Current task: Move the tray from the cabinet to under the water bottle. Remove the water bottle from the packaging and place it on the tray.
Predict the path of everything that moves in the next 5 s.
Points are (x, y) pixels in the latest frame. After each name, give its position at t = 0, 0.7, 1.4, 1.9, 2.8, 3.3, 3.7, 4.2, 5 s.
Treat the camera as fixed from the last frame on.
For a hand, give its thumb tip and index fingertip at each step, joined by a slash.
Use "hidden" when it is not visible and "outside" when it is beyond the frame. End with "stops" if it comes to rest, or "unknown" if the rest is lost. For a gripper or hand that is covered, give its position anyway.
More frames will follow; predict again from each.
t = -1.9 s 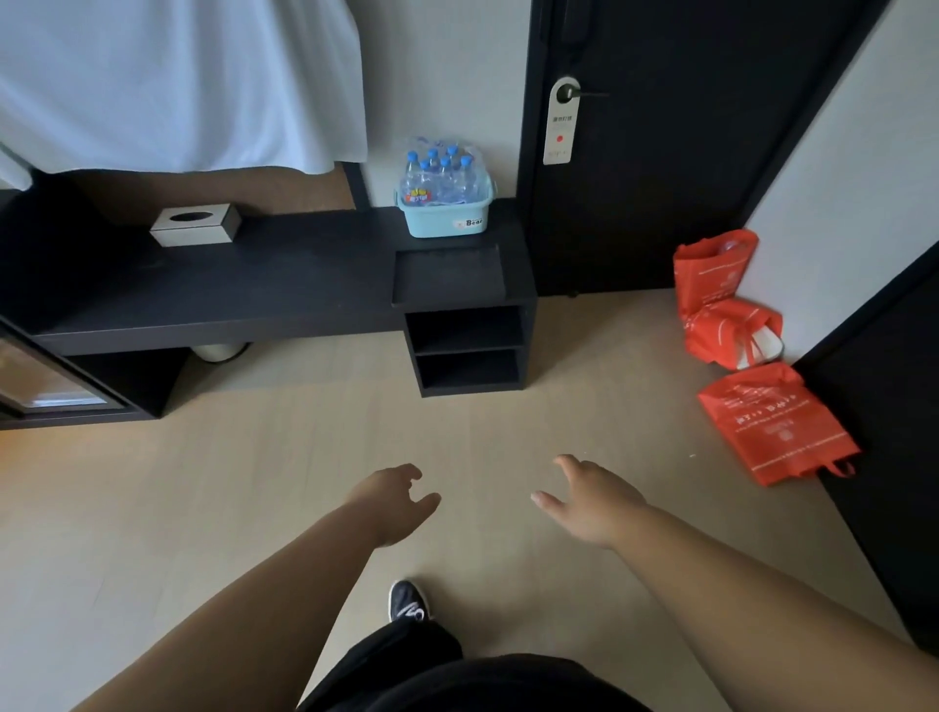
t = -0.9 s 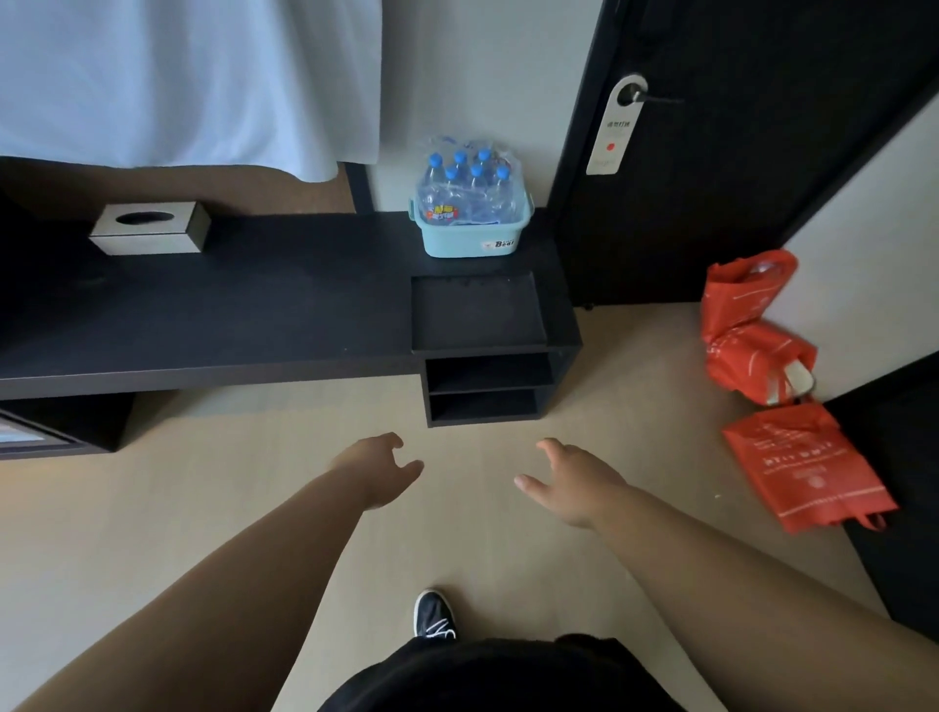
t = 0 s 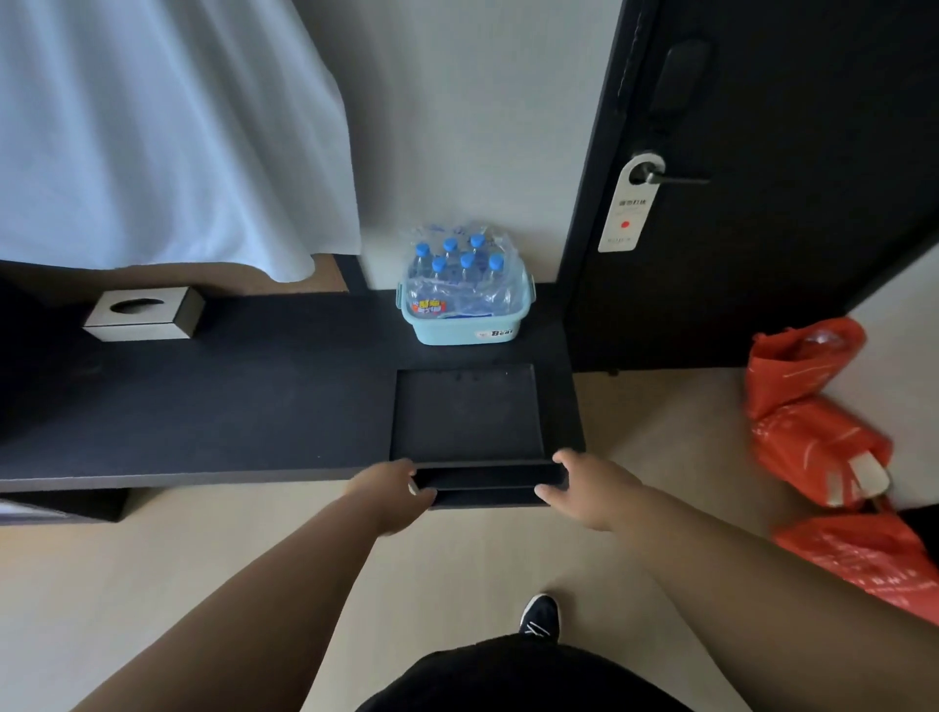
blue-capped water bottle: (439, 286) (439, 286) (439, 286) (439, 286) (440, 278) (426, 241) (419, 215) (403, 262) (411, 371)
blue-capped water bottle: (467, 283) (467, 283) (467, 283) (467, 283) (466, 276) (457, 236) (451, 214) (438, 254) (440, 367)
left hand: (435, 487)/(414, 469) (439, 415)/(418, 410) (415, 310)/(406, 306) (415, 277)/(408, 278) (440, 273)/(436, 272) (421, 230)/(417, 234) (422, 196)/(413, 193) (408, 237)/(396, 238) (415, 344)/(405, 347)
right hand: (538, 483)/(558, 451) (537, 410)/(554, 392) (465, 321)/(489, 314) (467, 283)/(485, 284) (468, 268)/(471, 265) (459, 219)/(463, 217) (444, 189)/(451, 184) (430, 227)/(440, 227) (435, 339)/(442, 340)

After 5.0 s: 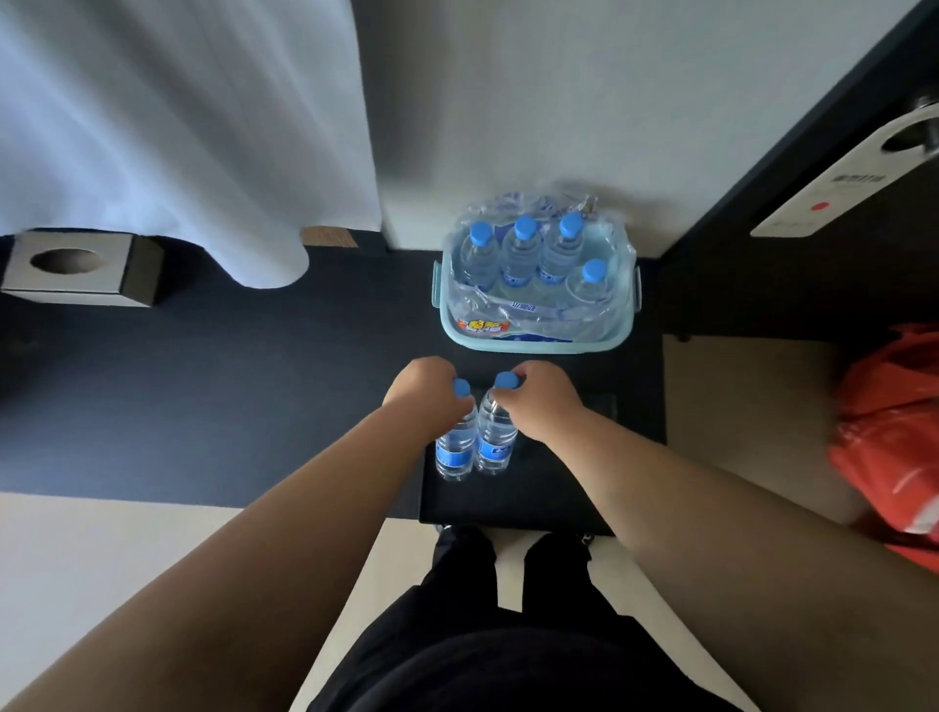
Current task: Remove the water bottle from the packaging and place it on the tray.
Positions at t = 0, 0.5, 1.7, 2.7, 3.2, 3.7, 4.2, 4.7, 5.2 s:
blue-capped water bottle: (497, 430) (488, 428) (492, 462) stops
blue-capped water bottle: (478, 257) (478, 257) (478, 257) (482, 263) (493, 260) (532, 307) (541, 437) (530, 454) (516, 470)
blue-capped water bottle: (519, 254) (519, 254) (519, 254) (522, 257) (547, 252) (613, 297) (598, 434) (573, 464) (556, 472)
left hand: (464, 399)/(449, 400) (462, 368)/(443, 373) (465, 323)/(446, 334) (474, 259)/(480, 250) (506, 214)/(491, 205) (571, 234)/(529, 244) (558, 394)/(534, 399) (546, 404)/(526, 409) (526, 403)/(503, 415)
right hand: (494, 393)/(503, 394) (484, 368)/(500, 388) (507, 326)/(517, 325) (523, 256)/(529, 243) (547, 215)/(556, 204) (593, 234)/(615, 232) (586, 392)/(596, 397) (565, 414)/(572, 424) (543, 400)/(557, 412)

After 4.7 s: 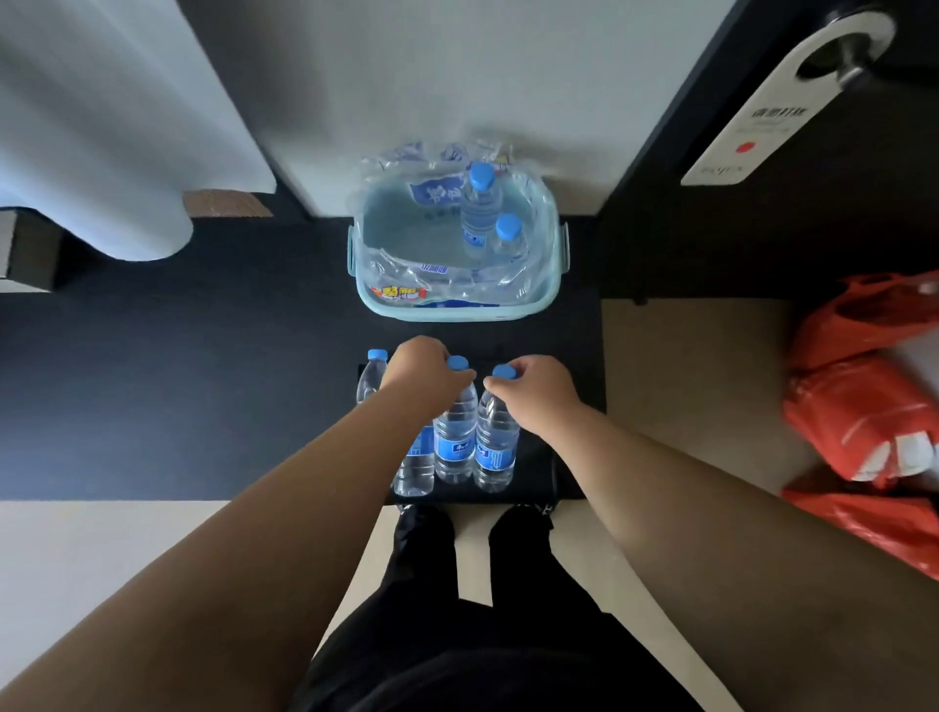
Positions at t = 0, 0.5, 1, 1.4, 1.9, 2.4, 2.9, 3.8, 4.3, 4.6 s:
blue-capped water bottle: (456, 426) (449, 443) stops
blue-capped water bottle: (478, 207) (478, 207) (478, 207) (478, 207) (478, 207) (484, 194) (472, 227) (461, 215) (475, 375) (475, 422)
blue-capped water bottle: (506, 247) (506, 247) (506, 247) (506, 247) (506, 247) (504, 243) (504, 247) (538, 212) (535, 371) (527, 422)
left hand: (467, 373)/(446, 379) (456, 373)/(431, 388) (444, 380)/(427, 397) (425, 303)/(413, 307) (453, 190)/(438, 191) (477, 197)/(490, 154) (467, 215)/(466, 204) (477, 132)/(445, 127) (493, 315)/(466, 319) (489, 364)/(464, 370)
right hand: (488, 381)/(495, 392) (472, 370)/(489, 381) (491, 378)/(505, 383) (502, 312)/(513, 317) (502, 213)/(523, 196) (501, 236)/(519, 211) (504, 236)/(512, 227) (525, 137)/(549, 129) (521, 328)/(540, 333) (512, 384)/(522, 385)

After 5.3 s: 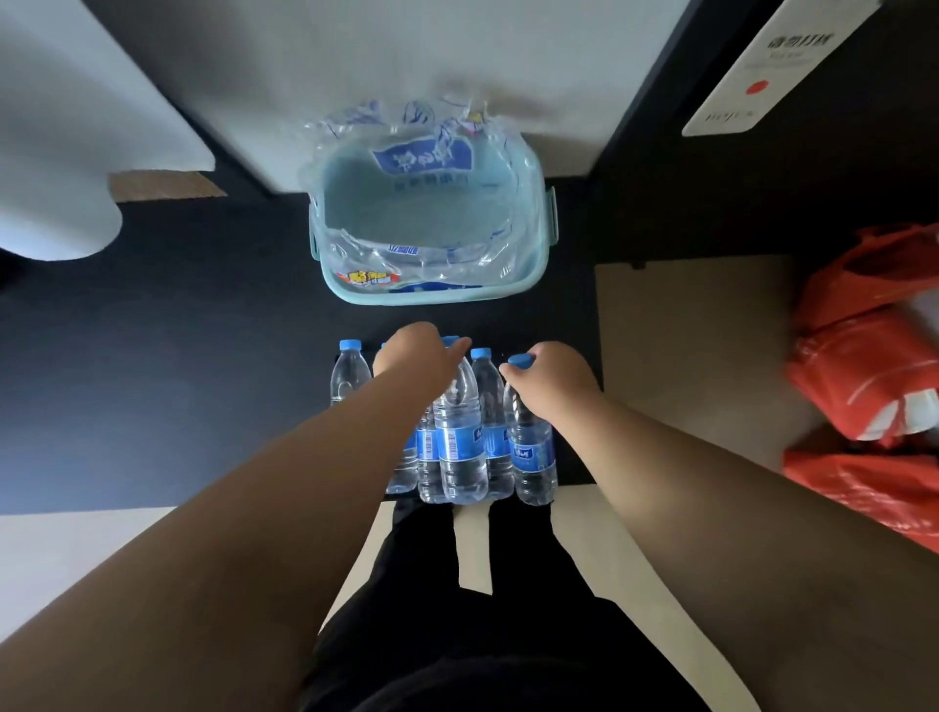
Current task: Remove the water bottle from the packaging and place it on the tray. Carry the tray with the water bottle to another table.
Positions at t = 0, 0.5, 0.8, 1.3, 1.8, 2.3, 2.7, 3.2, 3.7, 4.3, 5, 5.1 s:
black rectangular tray: (452, 433) (452, 433) (452, 433) (452, 433) (452, 433) (452, 433) (452, 433) (452, 433) (452, 433) (384, 400) (311, 489) (291, 506)
blue-capped water bottle: (349, 379) (349, 379) (349, 379) (349, 379) (349, 379) (349, 379) (349, 379) (349, 379) (349, 379) (199, 454) (124, 657) (95, 694)
blue-capped water bottle: (403, 461) (403, 461) (403, 461) (403, 461) (403, 461) (403, 461) (403, 461) (403, 461) (403, 461) (294, 425) (220, 568) (195, 592)
blue-capped water bottle: (430, 446) (430, 446) (430, 446) (430, 446) (430, 446) (430, 446) (430, 446) (430, 446) (430, 446) (367, 407) (298, 501) (277, 519)
blue-capped water bottle: (493, 429) (493, 429) (493, 429) (493, 429) (493, 429) (493, 429) (493, 429) (493, 429) (493, 429) (437, 390) (339, 474) (307, 493)
blue-capped water bottle: (461, 426) (460, 424) (439, 421) (439, 421) (439, 421) (439, 421) (439, 421) (439, 421) (439, 421) (372, 416) (266, 542) (230, 568)
blue-capped water bottle: (530, 436) (511, 418) (511, 418) (511, 418) (511, 418) (511, 418) (511, 418) (511, 418) (511, 418) (472, 390) (358, 474) (319, 495)
left hand: (463, 338)/(434, 361) (468, 340)/(441, 364) (420, 377)/(399, 393) (341, 434)/(322, 436) (359, 438)/(345, 431) (377, 421)/(350, 434) (375, 409)/(338, 421) (348, 404)/(321, 423) (284, 395)/(259, 418) (231, 442)/(219, 471) (139, 640)/(164, 661) (105, 676)/(141, 690)
right hand: (506, 363)/(522, 376) (531, 360)/(542, 381) (541, 394)/(558, 404) (561, 424)/(577, 416) (544, 452)/(552, 415) (514, 419)/(531, 427) (499, 400)/(530, 412) (482, 386)/(531, 397) (455, 355)/(485, 364) (416, 353)/(469, 363) (293, 462)/(359, 424) (253, 485)/(320, 453)

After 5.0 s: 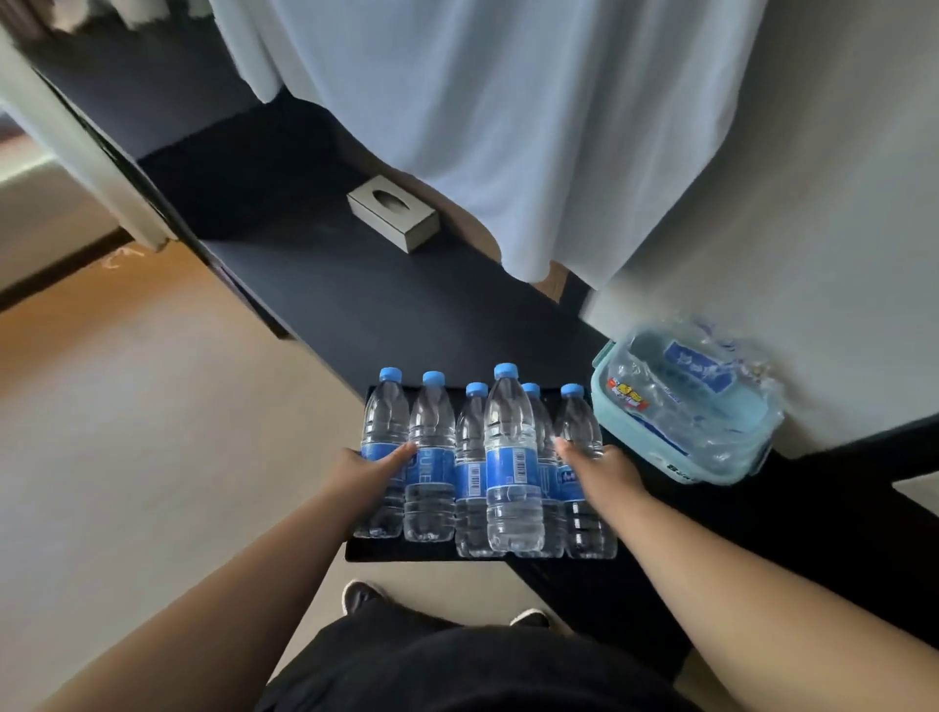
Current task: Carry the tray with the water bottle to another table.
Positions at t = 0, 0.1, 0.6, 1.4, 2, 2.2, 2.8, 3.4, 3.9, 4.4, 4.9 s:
black rectangular tray: (477, 474) (452, 472) (292, 458) (108, 462) (70, 347) (59, 327) outside outside outside outside outside
blue-capped water bottle: (384, 449) (360, 453) (216, 467) (40, 516) outside outside outside outside outside outside outside
blue-capped water bottle: (430, 460) (410, 459) (277, 461) (115, 491) (70, 399) (57, 380) outside outside outside outside outside
blue-capped water bottle: (471, 473) (446, 470) (283, 460) (98, 466) (58, 352) (44, 331) outside outside outside outside outside
blue-capped water bottle: (546, 471) (519, 464) (349, 436) (152, 417) (99, 303) (85, 282) outside outside outside outside outside
blue-capped water bottle: (511, 461) (485, 455) (315, 436) (120, 430) (71, 317) (56, 296) outside outside outside outside outside
blue-capped water bottle: (582, 474) (554, 464) (368, 426) (147, 394) (89, 266) (71, 243) outside outside outside outside outside
left hand: (417, 446)/(388, 472) (390, 446)/(363, 475) (217, 449)/(203, 481) (21, 487)/(31, 517) outside outside outside outside outside outside outside
right hand: (557, 437)/(580, 456) (530, 429)/(550, 450) (365, 403)/(407, 416) (174, 388)/(227, 390) (115, 287)/(157, 298) (102, 269)/(145, 282) (11, 221)/(64, 237) outside/(12, 212) outside outside/(2, 122) outside/(37, 101)

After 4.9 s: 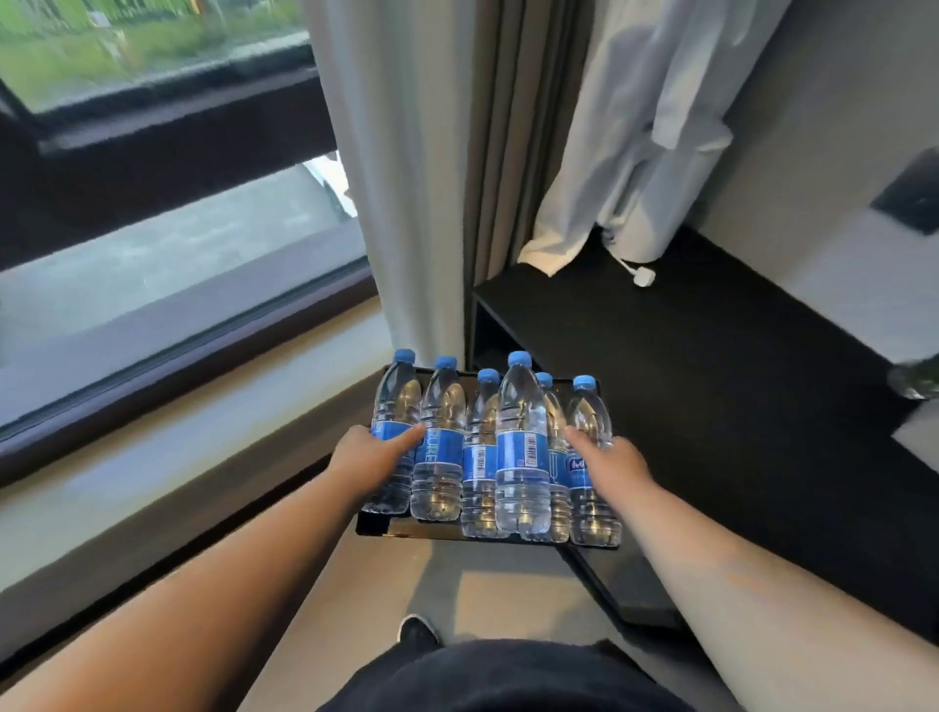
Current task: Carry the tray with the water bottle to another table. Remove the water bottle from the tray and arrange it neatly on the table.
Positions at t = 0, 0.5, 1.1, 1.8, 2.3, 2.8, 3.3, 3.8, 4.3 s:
black rectangular tray: (489, 461) (579, 422) (635, 430) (656, 404) (675, 389) stops
blue-capped water bottle: (393, 430) (503, 368) (574, 357) (606, 333) (623, 323) (623, 326) (626, 325) (626, 325) (612, 337)
blue-capped water bottle: (439, 442) (539, 391) (602, 390) (629, 364) (647, 354) stops
blue-capped water bottle: (480, 457) (572, 417) (628, 420) (650, 393) (669, 379) stops
blue-capped water bottle: (555, 461) (646, 441) (701, 463) (711, 432) (733, 415) stops
blue-capped water bottle: (521, 445) (614, 422) (666, 438) (687, 413) (706, 398) (705, 403) stops
blue-capped water bottle: (590, 464) (688, 445) (750, 475) (749, 439) (774, 419) stops
left hand: (424, 428)/(393, 444) (530, 373)/(497, 381) (594, 374)/(567, 380) (623, 348)/(585, 358) (640, 337)/(602, 346) (635, 342)/(591, 341) (626, 344)/(595, 336) (637, 320)/(621, 316) (670, 296)/(650, 308)
right hand: (565, 425)/(580, 448) (665, 424)/(665, 462) (723, 455)/(706, 489) (727, 448)/(723, 465) (745, 430)/(743, 451) (747, 438)/(749, 470) (747, 435)/(770, 477) (767, 397)/(803, 409) (748, 340)/(750, 368)

